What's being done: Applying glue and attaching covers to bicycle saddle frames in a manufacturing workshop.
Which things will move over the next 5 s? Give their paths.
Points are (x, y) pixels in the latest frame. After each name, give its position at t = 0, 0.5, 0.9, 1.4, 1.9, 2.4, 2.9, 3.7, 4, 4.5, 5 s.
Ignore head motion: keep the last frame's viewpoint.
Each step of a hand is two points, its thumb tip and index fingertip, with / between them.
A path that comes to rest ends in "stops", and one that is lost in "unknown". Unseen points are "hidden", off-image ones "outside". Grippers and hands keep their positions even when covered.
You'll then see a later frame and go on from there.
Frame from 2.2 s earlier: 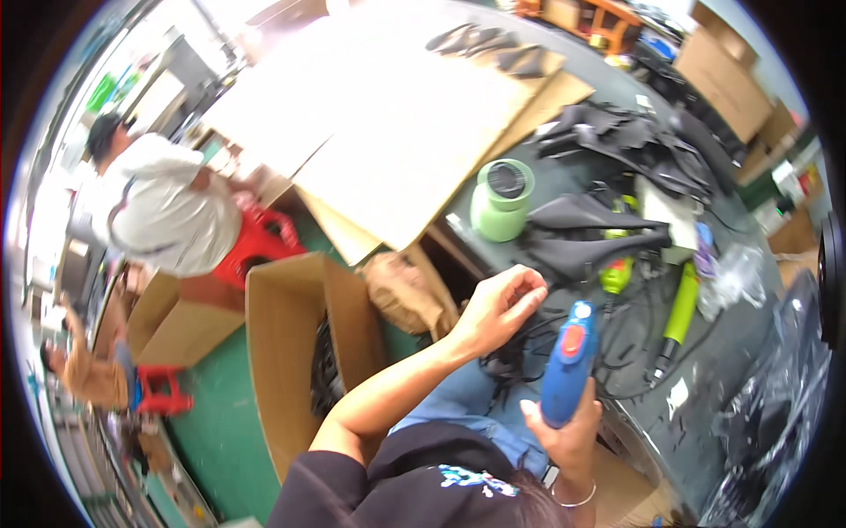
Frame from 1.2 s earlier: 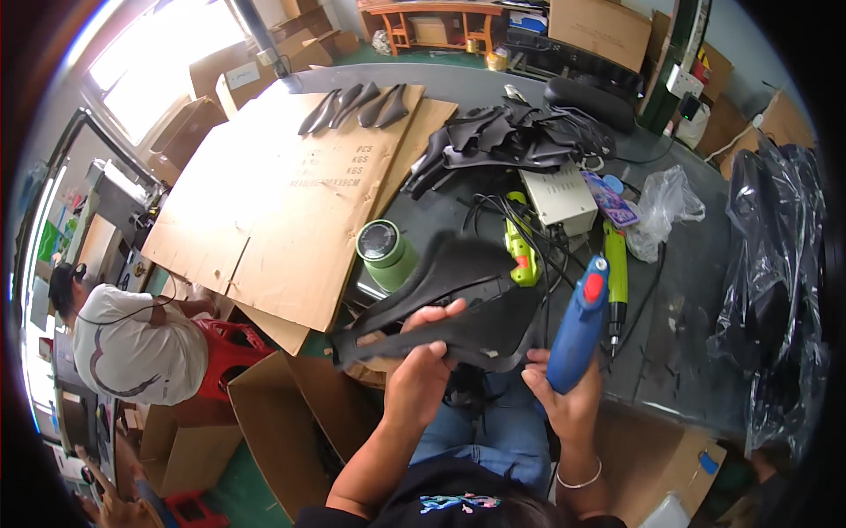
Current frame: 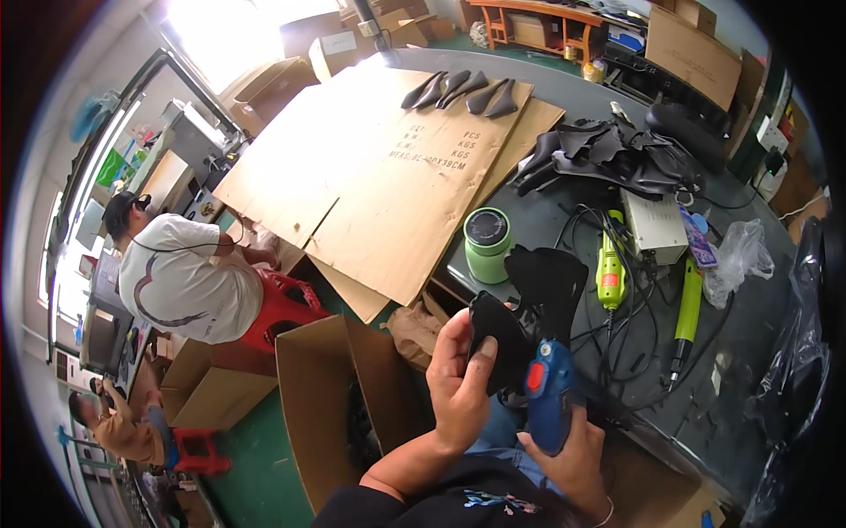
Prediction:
blue electric cutter with red switch: (549, 393) (530, 401) (538, 402) (616, 337) (619, 337) (629, 329) (535, 410) (541, 405) (531, 410) (528, 414) (525, 414)
black saddle cover: (526, 317) (528, 306) (545, 317) (563, 396) (546, 413) (501, 396) (427, 377) (404, 354) (399, 351) (392, 359) (389, 374)
left hand: (490, 340)/(477, 307) (494, 359)/(479, 325) (506, 369)/(501, 336) (557, 397)/(565, 375) (548, 383)/(551, 366) (523, 397)/(550, 375) (428, 380)/(455, 325) (448, 349)/(476, 317) (445, 349)/(472, 318) (472, 357)/(478, 322) (462, 360)/(457, 323)
right hand: (520, 439)/(559, 411) (504, 450)/(545, 423) (511, 455)/(552, 422) (567, 398)/(603, 368) (569, 398)/(603, 371) (564, 400)/(599, 363) (507, 468)/(542, 424) (516, 457)/(553, 417) (516, 458)/(551, 421) (516, 458)/(548, 424) (509, 462)/(543, 425)

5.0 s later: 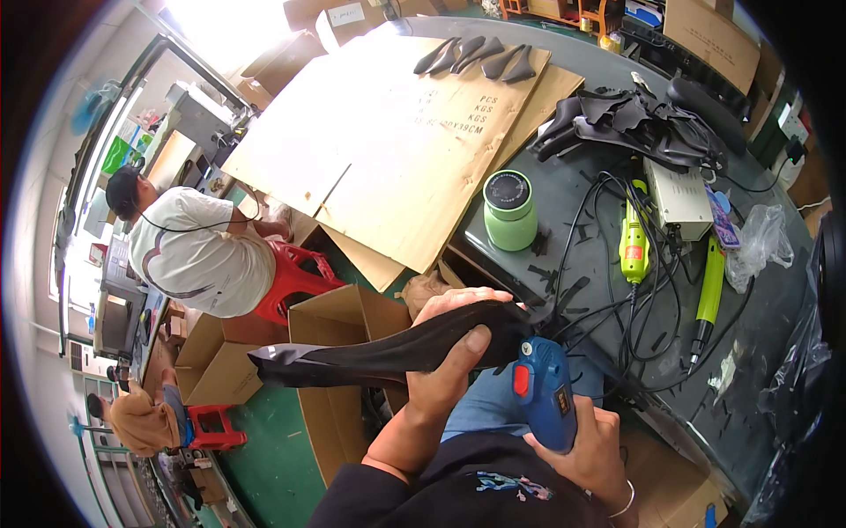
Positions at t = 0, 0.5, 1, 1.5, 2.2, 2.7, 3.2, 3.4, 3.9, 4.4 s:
black saddle cover: (403, 348) (405, 357) (380, 285) (450, 285) (468, 342) (470, 331) (436, 351) (437, 355) (429, 360) (390, 319)
left hand: (483, 333)/(478, 292) (492, 339)/(488, 299) (498, 338)/(511, 306) (498, 344)/(522, 319) (538, 361)/(543, 339) (463, 331)/(513, 321) (471, 313)/(467, 276) (478, 322)/(474, 280) (495, 333)/(493, 299) (477, 336)/(492, 314)
right hand: (527, 442)/(564, 405) (522, 447)/(558, 406) (535, 440)/(566, 405) (521, 454)/(555, 416) (517, 480)/(549, 429) (515, 446)/(550, 402) (532, 433)/(571, 396) (529, 439)/(567, 401) (526, 439)/(562, 401) (540, 441)/(571, 406)

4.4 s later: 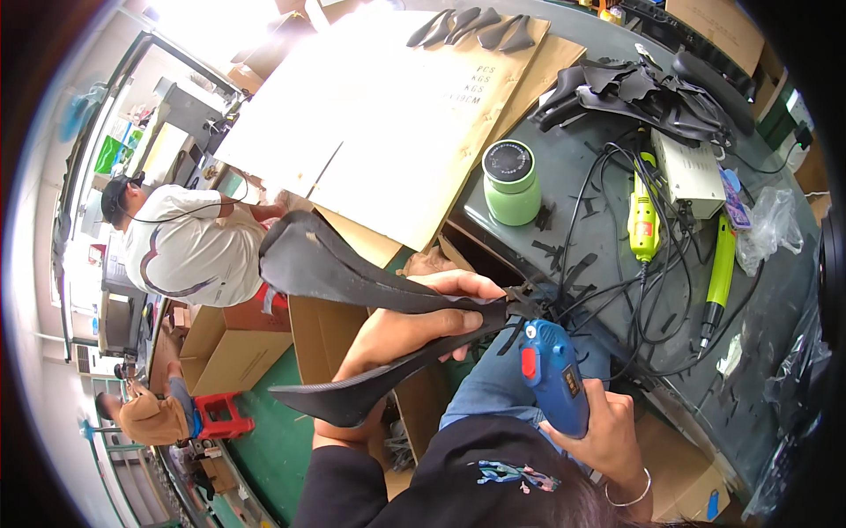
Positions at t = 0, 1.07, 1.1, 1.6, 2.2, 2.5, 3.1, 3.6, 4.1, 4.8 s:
blue electric cutter with red switch: (554, 376) (527, 378) (529, 377) (539, 371) (539, 375) (540, 371) (532, 382) (607, 330) (654, 306) (608, 326)
black saddle cover: (383, 304) (403, 282) (402, 288) (427, 303) (432, 329) (436, 330) (464, 332) (495, 390) (518, 338) (504, 331)
left hand: (478, 321)/(495, 296) (498, 333)/(513, 294) (492, 331)/(503, 286) (421, 288)/(413, 243) (465, 319)/(449, 276) (475, 317)/(473, 277) (503, 336)/(516, 304) (530, 411)/(559, 372) (520, 358)/(543, 323) (508, 342)/(532, 336)
right hand: (546, 428)/(579, 391) (520, 433)/(551, 396) (520, 431)/(551, 394) (529, 426)/(562, 390) (519, 442)/(559, 402) (525, 426)/(562, 388) (524, 440)/(557, 399) (548, 403)/(593, 354) (585, 366)/(623, 335) (569, 388)/(599, 348)

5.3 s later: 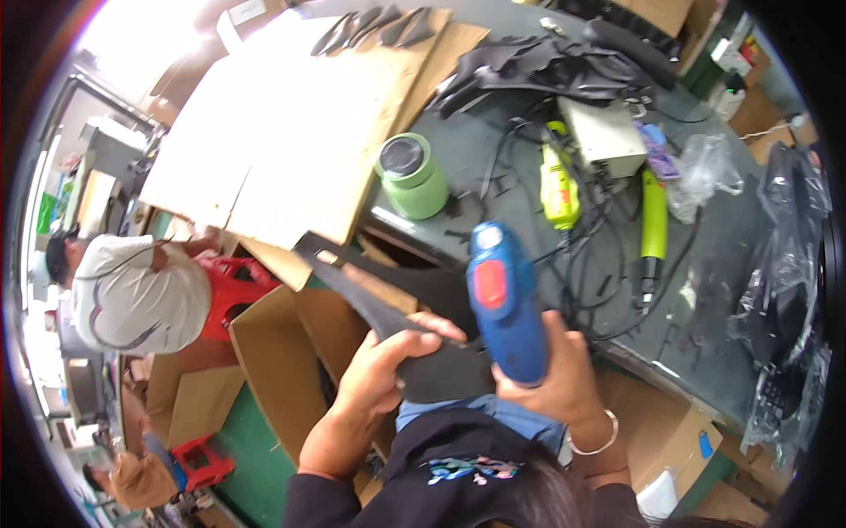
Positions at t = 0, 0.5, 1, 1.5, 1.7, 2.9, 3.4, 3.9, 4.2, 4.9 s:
blue electric cutter with red switch: (506, 304) (526, 302) (553, 273) (489, 343) (485, 346) (486, 356) (479, 361) (510, 336) (510, 331) (514, 321)
black saddle cover: (416, 323) (416, 330) (403, 325) (339, 301) (335, 304) (305, 293) (306, 297) (289, 317) (259, 377) hidden
left hand: (428, 342)/(452, 332) (409, 340)/(437, 332) (392, 336)/(421, 317) (340, 343)/(351, 295) (347, 355)/(355, 307) (312, 312)/(344, 281) (355, 325)/(373, 300) (269, 329)/(274, 313) (253, 381)/(255, 376) (434, 282)/(437, 277)
right hand: (497, 372)/(518, 331) (497, 372)/(518, 329) (504, 343)/(534, 317) (471, 409)/(504, 368) (469, 416)/(499, 369) (500, 405)/(514, 367) (500, 412)/(509, 370) (498, 394)/(524, 353) (500, 389)/(522, 355) (494, 376)/(526, 344)

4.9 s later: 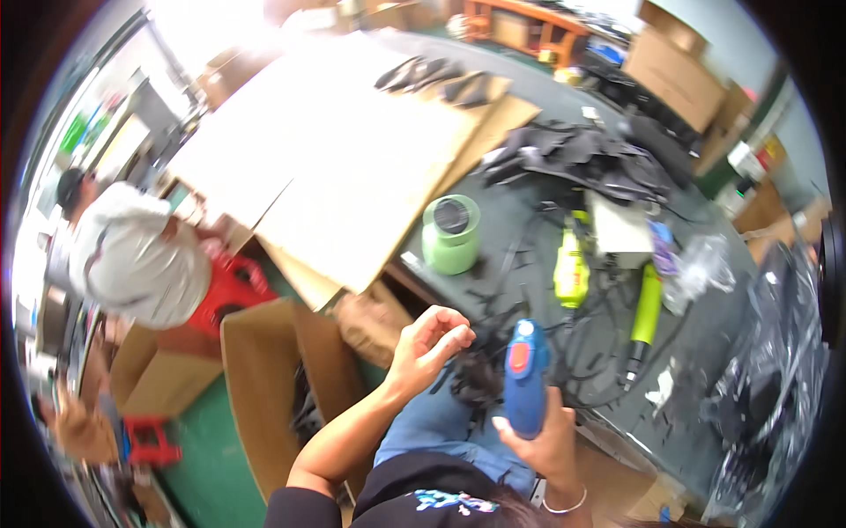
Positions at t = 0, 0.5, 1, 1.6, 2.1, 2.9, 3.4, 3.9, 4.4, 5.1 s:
blue electric cutter with red switch: (525, 378) (565, 378) (579, 371) (657, 338) (645, 350) (495, 405) (491, 406) (492, 410) (492, 407) (590, 343)
black saddle cover: hidden (594, 144) (620, 151) (545, 341) (523, 388) (494, 316) (501, 317) (497, 314) (504, 315) (526, 375)
left hand: (464, 329)/(466, 325) (593, 157)/(571, 141) (604, 159)/(600, 151) (495, 422)/(509, 404) (497, 358)/(498, 350) (456, 327)/(449, 308) (464, 343)/(455, 322) (454, 333)/(445, 315) (469, 345)/(460, 324) (507, 390)/(518, 360)
right hand: (497, 422)/(531, 399) (529, 413)/(558, 400) (541, 406)/(566, 390) (597, 360)/(633, 344) (580, 384)/(611, 360) (472, 447)/(508, 423) (467, 456)/(506, 424) (470, 463)/(507, 424) (467, 464)/(506, 421) (525, 405)/(565, 368)

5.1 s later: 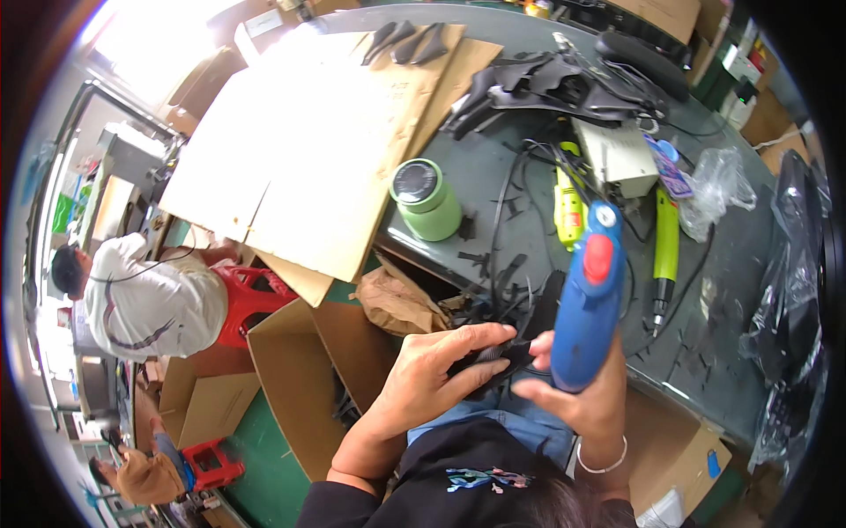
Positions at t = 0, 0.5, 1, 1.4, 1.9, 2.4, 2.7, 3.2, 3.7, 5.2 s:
blue electric cutter with red switch: (588, 297) (625, 275) (517, 361) (497, 376) (512, 371) (506, 373) (509, 375) (502, 379) (506, 377) (542, 351)
black saddle cover: (518, 346) (490, 375) (382, 353) (370, 362) (345, 340) (333, 344) (340, 347) (345, 362) (323, 343) (423, 336)
left hand: (500, 365)/(506, 331) (547, 415)/(549, 409) (373, 352)/(402, 284) (377, 369)/(395, 297) (377, 321)/(409, 278) (411, 327)/(433, 289) (396, 340)/(402, 289) (420, 333)/(412, 293) (440, 330)/(443, 293) (491, 403)/(494, 376)
right hand: (520, 381)/(565, 329) (557, 353)/(585, 311) (497, 421)/(526, 382) (489, 436)/(512, 390) (512, 426)/(534, 382) (511, 429)/(530, 389) (512, 431)/(531, 383) (501, 438)/(522, 395) (506, 439)/(526, 391) (499, 419)/(532, 377)

